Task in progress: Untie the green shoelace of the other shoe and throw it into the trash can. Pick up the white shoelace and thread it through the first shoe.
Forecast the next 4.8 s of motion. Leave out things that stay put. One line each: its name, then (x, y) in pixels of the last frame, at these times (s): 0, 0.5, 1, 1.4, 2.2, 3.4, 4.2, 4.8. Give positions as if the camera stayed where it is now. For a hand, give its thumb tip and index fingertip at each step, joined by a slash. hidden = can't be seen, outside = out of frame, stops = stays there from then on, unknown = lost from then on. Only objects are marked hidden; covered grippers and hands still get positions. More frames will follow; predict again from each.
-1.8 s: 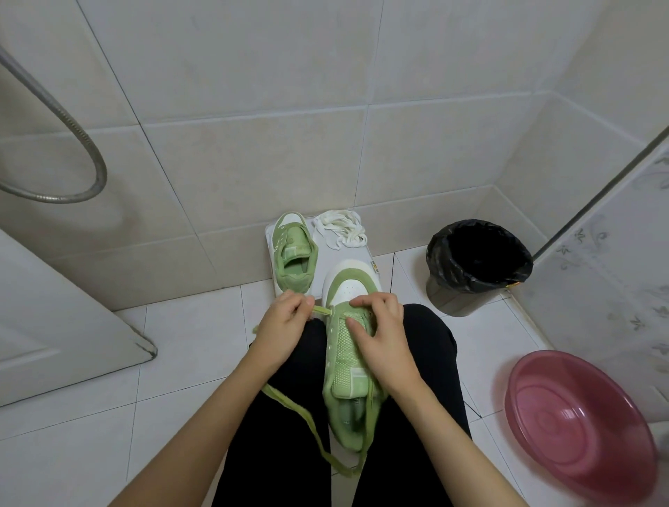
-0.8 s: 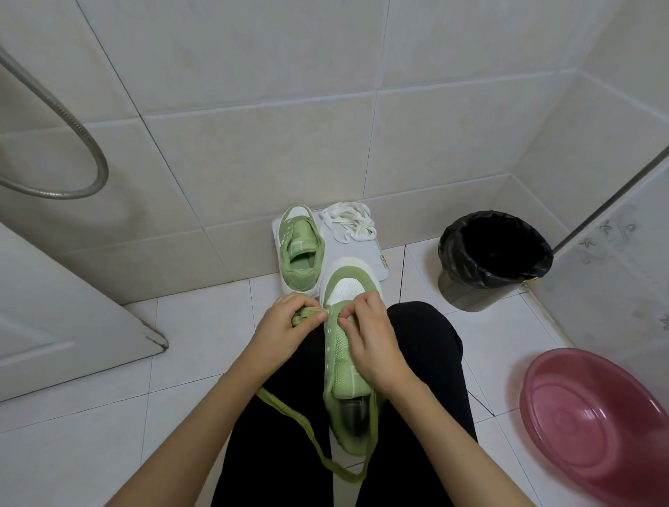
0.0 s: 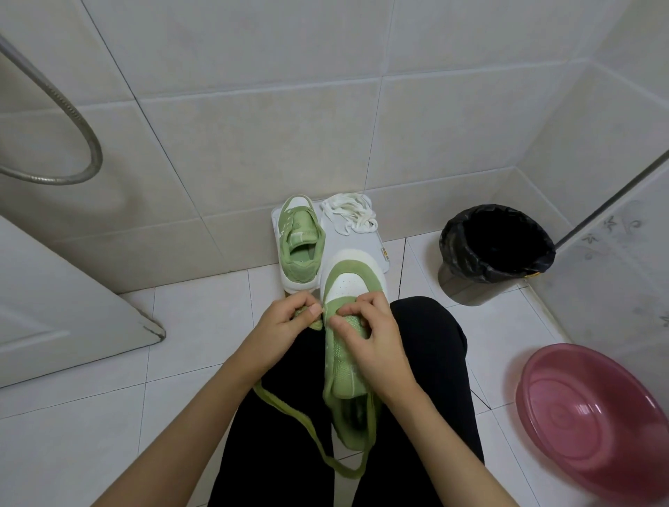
green and white sneaker: (351, 348) (350, 350) (351, 358) (354, 370) (364, 388) (375, 331) (398, 321) (390, 352)
green shoelace: (307, 422) (304, 415) (307, 411) (311, 403) (305, 349) (441, 248) (502, 284) (502, 284)
left hand: (320, 305)/(322, 320) (332, 296)/(320, 322) (324, 307)/(319, 330) (327, 326)/(322, 356) (335, 452)/(328, 408) (416, 275)/(405, 244) (415, 264)/(409, 245) (397, 350)/(365, 263)
right hand: (328, 317)/(334, 317) (330, 314)/(340, 312) (343, 318)/(344, 319) (338, 335)/(338, 331) (425, 357)/(410, 351) (506, 213)/(498, 234) (490, 245)/(482, 240) (392, 325)/(408, 297)

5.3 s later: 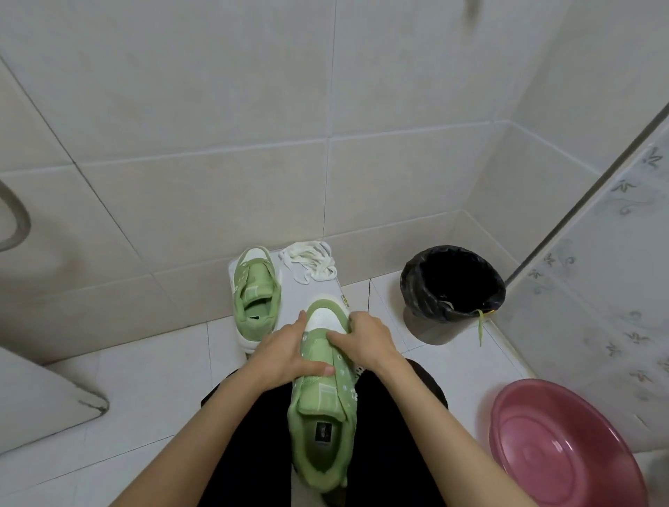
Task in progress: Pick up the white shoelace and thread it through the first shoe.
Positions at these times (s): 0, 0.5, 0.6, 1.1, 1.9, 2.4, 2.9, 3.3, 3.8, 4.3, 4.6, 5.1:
green and white sneaker: (324, 389) (309, 295) (308, 296) (301, 283) (299, 290) stops
white shoelace: (309, 261) (309, 261) (309, 261) (306, 253) (280, 177) (256, 155) (242, 112) (244, 102) (247, 105) (229, 99) (210, 128) (233, 99)
white shoelace: (307, 257) (307, 257) (307, 257) (307, 257) (290, 232) (270, 226) (269, 202) (264, 224) (258, 226) (266, 227) (269, 235) (262, 209)
left hand: (338, 369)/(304, 304) (322, 283)/(297, 253) (317, 279)/(298, 256) (298, 255)/(295, 247) (255, 155)/(250, 161) (245, 118)/(239, 116) (208, 77)/(197, 75) (211, 78)/(203, 72) (256, 103)/(249, 91) (221, 37)/(230, 55) (182, 40)/(193, 63) (230, 89)/(222, 102)
right hand: (327, 331)/(347, 335) (320, 268)/(326, 273) (316, 265)/(324, 272) (315, 238)/(313, 243) (294, 162)/(288, 156) (252, 163)/(256, 145) (270, 99)/(262, 110) (269, 106)/(265, 106) (244, 78)/(247, 53) (219, 151)/(224, 140) (261, 176)/(259, 179) (251, 82)/(243, 89)

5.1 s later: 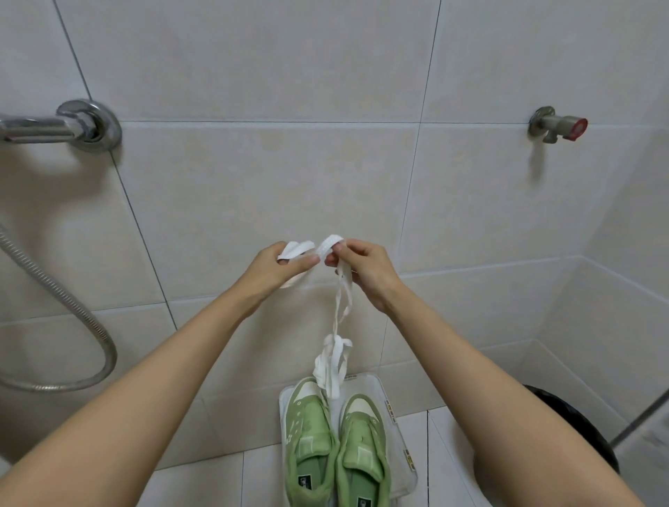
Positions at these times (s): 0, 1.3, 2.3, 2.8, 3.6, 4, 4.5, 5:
green and white sneaker: (363, 455) (363, 455) (363, 455) (361, 469) outside outside outside outside
white shoelace: (314, 252) (308, 327) (329, 342) (317, 393) (326, 445) outside outside (347, 472)
white shoelace: (332, 362) (341, 386) (347, 379) stops
left hand: (318, 256)/(306, 260) (293, 305)/(287, 316) (347, 348)/(342, 341) (319, 374)/(318, 388) (330, 411)/(330, 432) outside outside (294, 430)/(308, 451)
right hand: (336, 246)/(327, 251) (337, 346)/(339, 355) (341, 336)/(338, 347) (363, 439)/(375, 442) outside/(402, 474) outside outside (526, 421)/(499, 427)

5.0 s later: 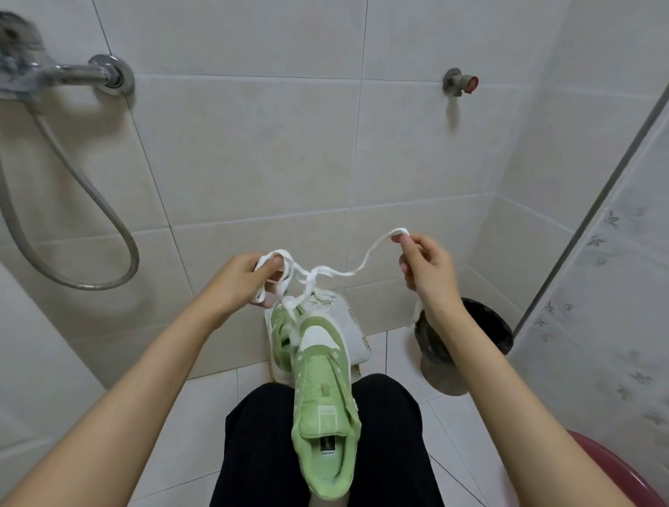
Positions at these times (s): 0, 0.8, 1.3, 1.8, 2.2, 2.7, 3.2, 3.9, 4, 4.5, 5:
white shoelace: (309, 274) (308, 297) (336, 294) (316, 304) (322, 304) (322, 319) (321, 319) (317, 324) stops
left hand: (278, 258)/(287, 272) (288, 265)/(283, 265) (340, 314)/(346, 311) (317, 297)/(325, 301) (310, 298)/(310, 298) (318, 330)/(320, 325) (301, 337)/(301, 332) (296, 346)/(295, 340) (295, 347)/(295, 341) (299, 346)/(298, 339) (302, 353)/(300, 350)
right hand: (403, 235)/(390, 240) (321, 294)/(313, 305) (334, 263)/(327, 273) (321, 304)/(322, 318) (334, 311)/(336, 311) (327, 330)/(328, 324) (350, 340)/(355, 334) (348, 344)/(351, 342) (348, 344)/(351, 341) (349, 347)/(352, 345) (343, 347)/(344, 348)

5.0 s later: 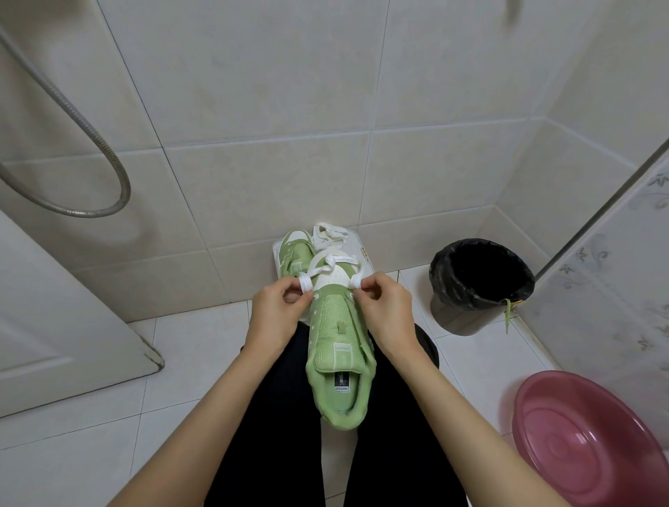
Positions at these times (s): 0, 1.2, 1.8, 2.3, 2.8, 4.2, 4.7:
left hand: (312, 294)/(310, 291) (338, 307)/(331, 298) (347, 301)/(345, 288) (334, 308)/(353, 292) (336, 303)/(339, 295) (338, 313)/(334, 293) (331, 308)/(341, 291)
right hand: (357, 290)/(358, 291) (351, 306)/(356, 287) (361, 304)/(368, 307) (363, 305)/(369, 308) (354, 285)/(356, 292) (338, 315)/(353, 296) (357, 300)/(365, 311)

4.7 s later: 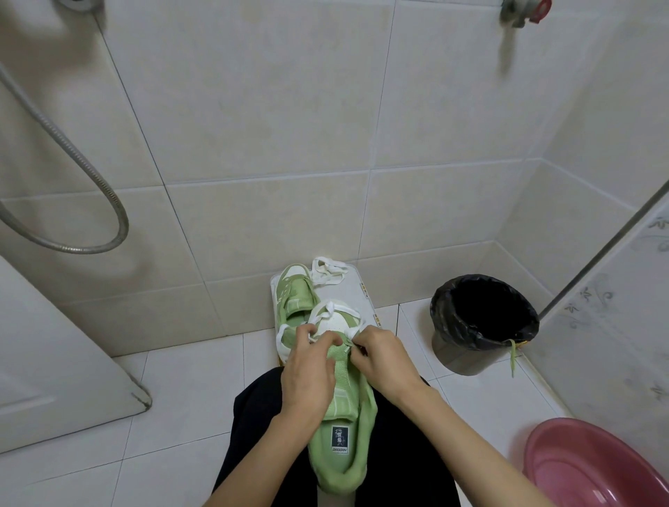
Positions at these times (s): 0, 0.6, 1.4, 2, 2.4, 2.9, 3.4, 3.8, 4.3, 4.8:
left hand: (327, 354)/(338, 336) (349, 341)/(344, 335) (352, 344)/(349, 339) (350, 355)/(341, 352) (353, 341)/(346, 346) (340, 343)/(337, 350) (349, 337)/(342, 341) (325, 383)/(320, 402) (361, 448)/(328, 448) (310, 327)/(310, 352)
right hand: (355, 347)/(363, 359) (358, 345)/(361, 353) (362, 352)/(365, 362) (360, 350)/(373, 363) (362, 351)/(371, 361) (356, 351)/(368, 363) (359, 350)/(366, 362) (353, 350)/(348, 350) (353, 352)/(353, 350) (328, 341)/(327, 340)

